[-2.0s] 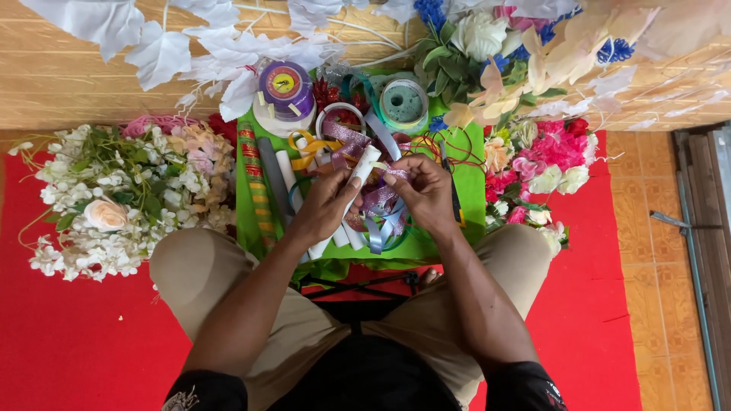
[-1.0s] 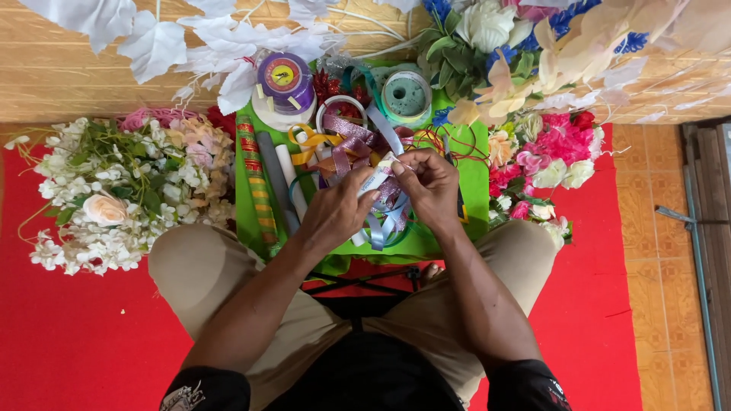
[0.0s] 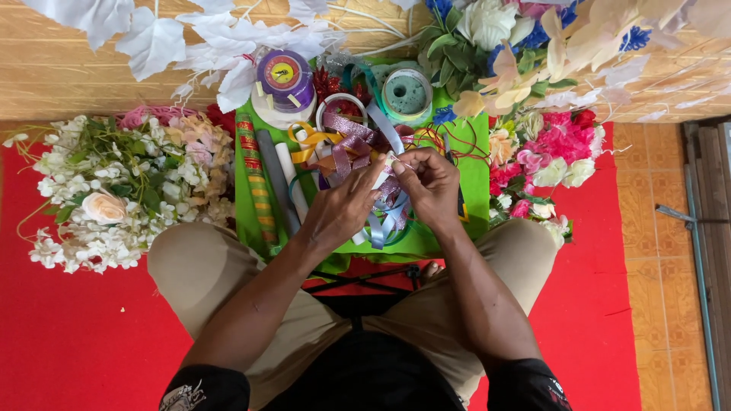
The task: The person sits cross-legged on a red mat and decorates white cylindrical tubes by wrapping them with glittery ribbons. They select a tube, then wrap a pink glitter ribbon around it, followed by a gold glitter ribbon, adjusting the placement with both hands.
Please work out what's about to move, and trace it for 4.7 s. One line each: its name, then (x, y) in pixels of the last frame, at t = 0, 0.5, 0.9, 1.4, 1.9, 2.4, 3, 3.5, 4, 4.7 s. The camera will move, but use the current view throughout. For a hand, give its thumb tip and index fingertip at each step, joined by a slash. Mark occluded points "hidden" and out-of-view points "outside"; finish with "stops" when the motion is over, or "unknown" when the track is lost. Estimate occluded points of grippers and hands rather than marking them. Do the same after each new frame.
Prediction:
white cylindrical tube: (379, 178) (381, 178) (379, 180) (369, 185) (358, 207) (351, 205) (350, 208) (350, 204) stops
pink glitter ribbon: (388, 175) (390, 174) (389, 170) (386, 163) (382, 168) (378, 167) (380, 167) (379, 164) stops
left hand: (377, 192)/(389, 156) (378, 190)/(391, 162) (380, 191)/(387, 158) (364, 186)/(376, 154) (373, 193)/(381, 170) (354, 177)/(373, 164) (360, 178)/(372, 184) (359, 177)/(368, 184) (366, 177)/(367, 177) (369, 182)/(370, 179)
right hand: (394, 164)/(399, 158) (395, 164)/(399, 157) (396, 164)/(399, 157) (394, 166)/(399, 156) (391, 172)/(397, 157) (391, 169)/(394, 163) (393, 168)/(396, 169) (392, 167)/(394, 168) stops

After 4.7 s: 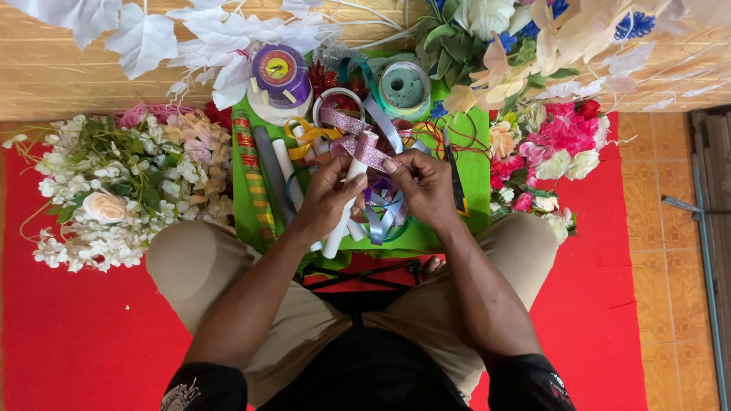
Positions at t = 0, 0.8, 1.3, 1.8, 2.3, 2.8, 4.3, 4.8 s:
white cylindrical tube: (348, 196) (347, 190) (335, 167) (341, 172) (346, 186) (350, 182) stops
left hand: (365, 178)/(366, 175) (356, 168)/(359, 166) (348, 158)/(342, 153) (342, 158)/(348, 154) (341, 160)/(355, 164) (337, 160)/(359, 171) (341, 160)/(360, 172) (336, 156)/(354, 160)
right hand: (385, 161)/(386, 167) (386, 160)/(385, 167) (380, 169)/(380, 178) (382, 174)/(380, 182) (383, 167)/(381, 176) stops

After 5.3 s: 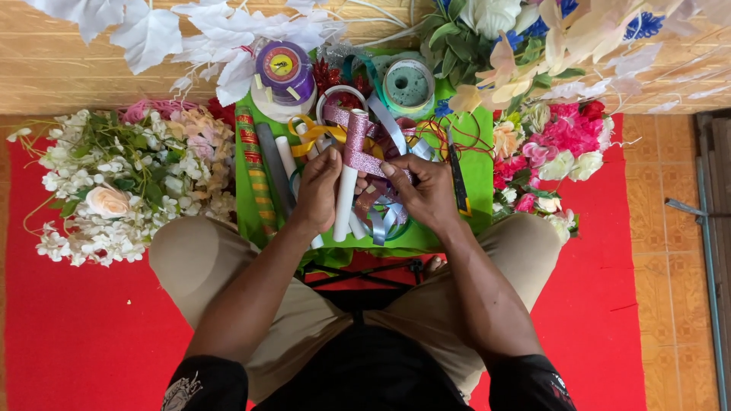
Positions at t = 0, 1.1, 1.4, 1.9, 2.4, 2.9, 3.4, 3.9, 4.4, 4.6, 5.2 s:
white cylindrical tube: (348, 176) (353, 172) (349, 167) (340, 159) (337, 157) (341, 157) (346, 158) (350, 158) (348, 160) (350, 160) (356, 159)
pink glitter ribbon: (362, 160) (362, 157) (360, 152) (336, 136) (335, 138) (337, 139) (336, 136) (341, 139) (339, 141) (339, 140) (349, 143)
left hand: (335, 152)/(353, 159) (351, 158)/(354, 149) (345, 154)/(352, 144) (327, 145)/(333, 136) (324, 144)/(329, 137) (333, 147)/(338, 138) (335, 148)/(343, 135) (345, 153)/(356, 138) (345, 155)/(354, 143) (347, 157)/(352, 139) (346, 155)/(356, 152)
right hand: (384, 163)/(382, 171) (389, 159)/(384, 165) (392, 156)/(393, 148) (364, 187)/(360, 167) (359, 187)/(353, 170) (354, 196)/(354, 168) (357, 199)/(365, 156) (359, 199)/(360, 151) (355, 200)/(354, 151) (361, 202)/(356, 152) (367, 200)/(364, 150)

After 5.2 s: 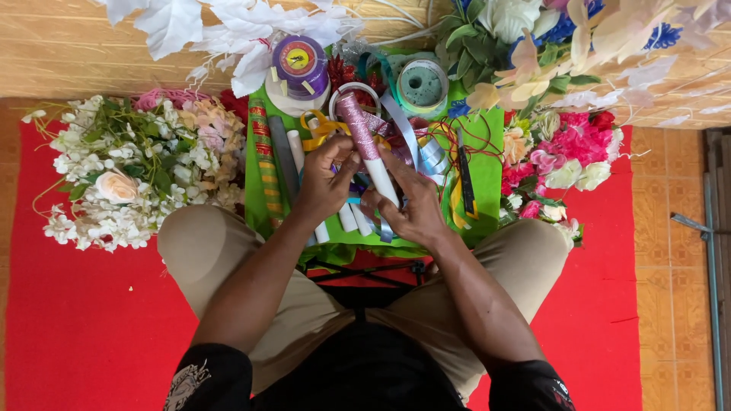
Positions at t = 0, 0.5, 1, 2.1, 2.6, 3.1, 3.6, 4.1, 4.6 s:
white cylindrical tube: (369, 154) (370, 148) (360, 146) stops
left hand: (359, 150)/(368, 148) (365, 155)/(367, 148) (367, 157)/(370, 139) (364, 153)/(367, 138) (365, 155)/(369, 136) (368, 158)/(369, 143) (370, 158)/(370, 145) (368, 156)/(369, 133) (367, 156)/(369, 134)
right hand: (377, 196)/(377, 146) (384, 186)/(386, 143) (380, 176)/(382, 144) stops

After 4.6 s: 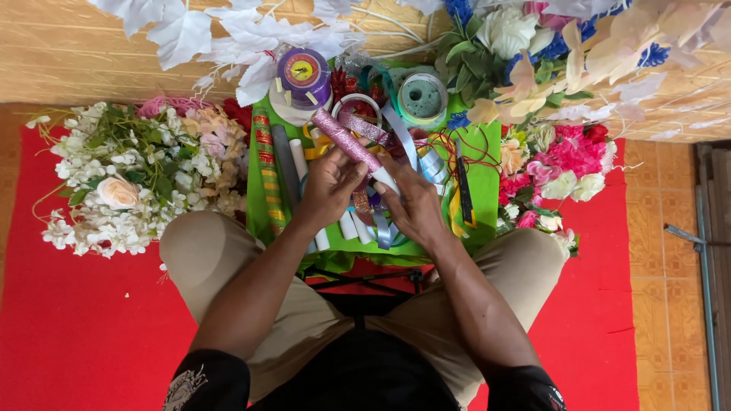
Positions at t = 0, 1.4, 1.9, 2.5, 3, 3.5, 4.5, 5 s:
left hand: (368, 166)/(370, 144) (362, 164)/(362, 147) (376, 172)/(360, 145) (355, 158)/(350, 136) (358, 160)/(351, 134) (349, 157)/(344, 135) (347, 154)/(345, 137) (327, 145)/(333, 127)

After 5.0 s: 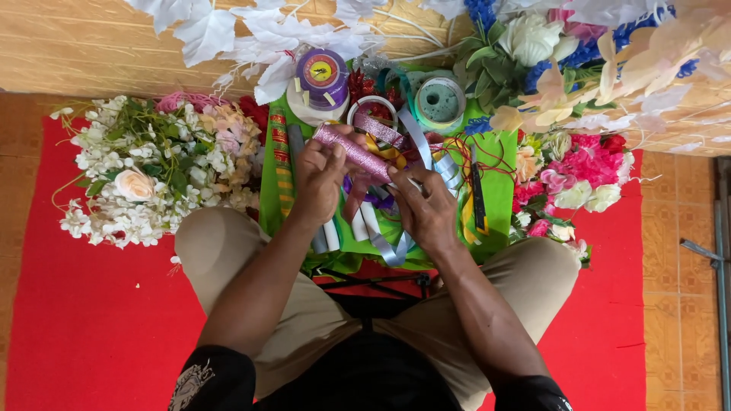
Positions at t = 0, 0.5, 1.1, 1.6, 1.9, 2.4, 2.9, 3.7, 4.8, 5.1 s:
white cylindrical tube: (361, 159) (362, 160) (367, 160) (370, 161) (371, 162) (374, 162) (375, 162) (376, 160) stops
pink glitter ribbon: (360, 159) (361, 160) (364, 158) (367, 158) (368, 158) (369, 157) (369, 156) (371, 155) (374, 152) (365, 149)
left hand: (344, 147)/(350, 129) (349, 149)/(355, 140) (344, 152)/(357, 137) (353, 155)/(365, 138) (362, 156)/(370, 142) (366, 160)/(373, 146) (350, 151)/(359, 144) (377, 168)/(386, 150) (398, 186)/(391, 170) (389, 170)/(385, 161)
right hand: (397, 185)/(391, 171) (395, 187)/(392, 171) (393, 188)/(393, 168) (392, 190)/(393, 167) (394, 190)/(396, 166) (395, 191)/(396, 168) (396, 191)/(393, 172) (398, 188)/(392, 168) (400, 184)/(399, 162) (400, 186)/(414, 153)

